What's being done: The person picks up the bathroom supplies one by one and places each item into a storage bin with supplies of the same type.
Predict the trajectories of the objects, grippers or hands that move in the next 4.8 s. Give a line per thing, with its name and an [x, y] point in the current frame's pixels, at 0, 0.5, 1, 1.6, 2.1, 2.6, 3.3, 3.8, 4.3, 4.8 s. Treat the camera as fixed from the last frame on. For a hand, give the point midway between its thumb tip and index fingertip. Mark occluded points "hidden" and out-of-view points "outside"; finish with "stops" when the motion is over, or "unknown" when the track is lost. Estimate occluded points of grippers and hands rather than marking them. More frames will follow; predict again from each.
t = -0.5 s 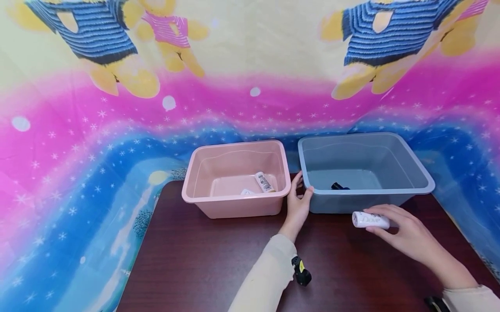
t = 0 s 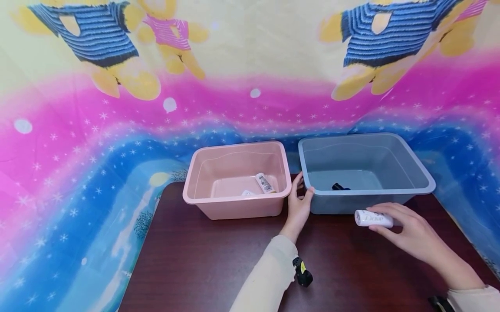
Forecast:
white Dove deodorant bottle: [374, 219] [374, 216] [374, 211] [374, 204] [374, 198] [373, 192] [371, 185] [368, 180] [367, 177] [364, 171]
right hand: [374, 222] [375, 218] [374, 214] [375, 207] [375, 201] [374, 195] [372, 188] [368, 184] [368, 178] [364, 172]

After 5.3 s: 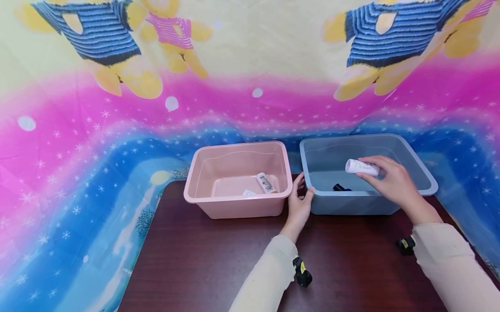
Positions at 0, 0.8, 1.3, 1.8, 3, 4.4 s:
white Dove deodorant bottle: [362, 168] [360, 166] [356, 167] [353, 170] [351, 168] [352, 180]
right hand: [362, 169] [359, 166] [355, 167] [353, 169] [349, 167] [354, 166]

